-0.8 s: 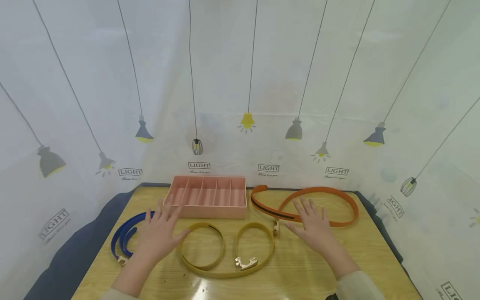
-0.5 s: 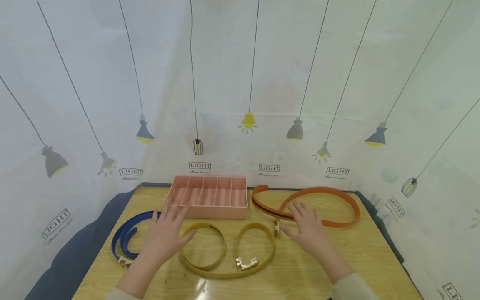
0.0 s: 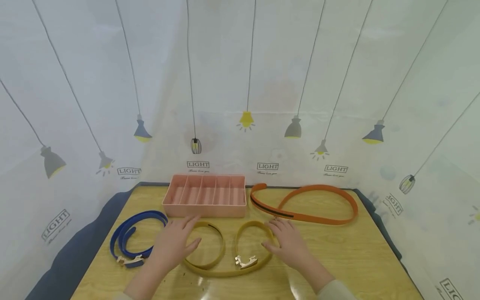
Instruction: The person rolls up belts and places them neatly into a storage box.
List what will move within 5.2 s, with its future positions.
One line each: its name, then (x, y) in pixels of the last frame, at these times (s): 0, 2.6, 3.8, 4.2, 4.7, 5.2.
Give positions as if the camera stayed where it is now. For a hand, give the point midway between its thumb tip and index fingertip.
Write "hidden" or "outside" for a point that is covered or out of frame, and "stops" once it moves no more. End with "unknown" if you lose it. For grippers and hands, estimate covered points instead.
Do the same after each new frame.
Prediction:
yellow belt with gold buckle: (227, 273) (237, 281) (248, 286) (255, 287) (260, 282) (264, 281)
left hand: (203, 223) (222, 271) stops
right hand: (263, 228) (256, 274) (275, 280) (282, 279) (291, 267) (297, 252)

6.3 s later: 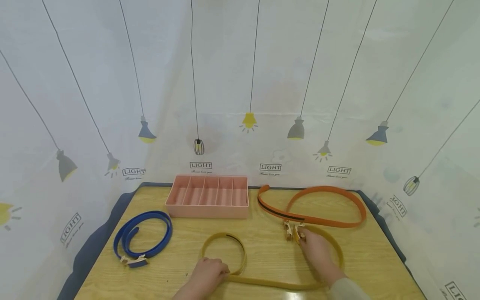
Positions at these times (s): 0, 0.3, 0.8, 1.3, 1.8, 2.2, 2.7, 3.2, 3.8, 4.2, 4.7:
yellow belt with gold buckle: (273, 284) (273, 285) (265, 282) (264, 277) (264, 269) (265, 257) (276, 238) (277, 237) (276, 236) (277, 238) (274, 248)
left hand: (230, 270) (232, 268) (233, 267) (234, 266) (237, 262) (240, 256) (243, 248) (243, 246) unknown
right hand: (296, 231) (295, 234) (266, 266) (265, 274) (265, 263) (265, 250) (255, 244) (247, 245) (248, 245) (245, 245) (233, 250)

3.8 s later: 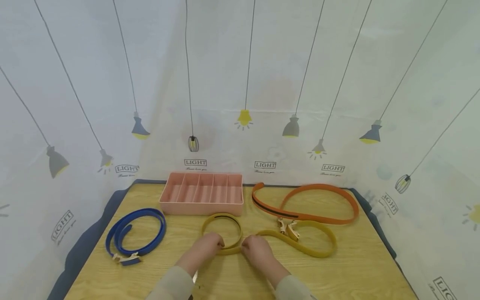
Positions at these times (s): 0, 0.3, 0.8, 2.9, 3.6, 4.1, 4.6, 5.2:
yellow belt with gold buckle: (270, 233) (271, 235) (268, 246) (256, 261) (261, 255) (262, 252) stops
right hand: (242, 243) (239, 243) (227, 248) (258, 256) (266, 249) (267, 247) stops

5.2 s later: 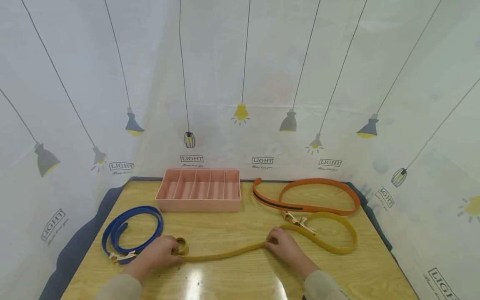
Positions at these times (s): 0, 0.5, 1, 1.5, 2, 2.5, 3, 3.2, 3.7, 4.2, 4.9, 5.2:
yellow belt with gold buckle: (261, 245) (255, 231) (266, 228) (266, 223) (268, 218) (270, 217) (270, 215) (270, 214) (273, 213) (274, 214) (278, 217) (278, 218)
left hand: (182, 254) (186, 251) (198, 248) (213, 250) (218, 252) (215, 250) (216, 243) (219, 241) stops
right hand: (265, 239) (253, 231) (231, 244) (228, 238) (226, 242) (226, 244) (222, 243) stops

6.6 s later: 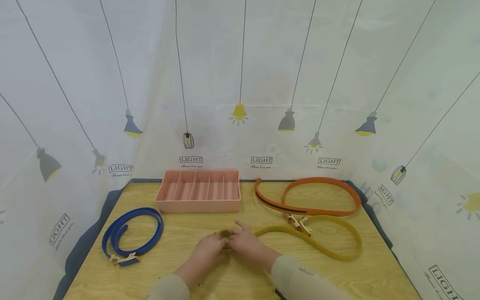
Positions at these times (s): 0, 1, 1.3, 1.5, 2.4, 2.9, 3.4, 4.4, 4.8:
yellow belt with gold buckle: (281, 229) (282, 235) (281, 230) (280, 229) (281, 234) (282, 240) (280, 234) (283, 243) (235, 239)

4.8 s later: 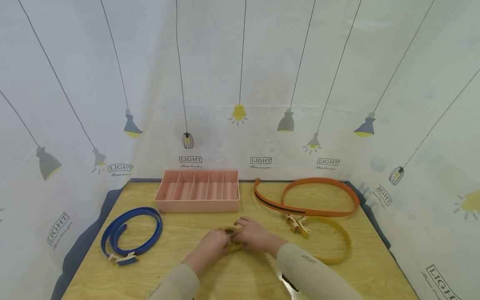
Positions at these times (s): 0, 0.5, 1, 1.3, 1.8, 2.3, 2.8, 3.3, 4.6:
left hand: (231, 241) (226, 249) (230, 245) (231, 245) (227, 248) (228, 251) (235, 240) (237, 240) (237, 248)

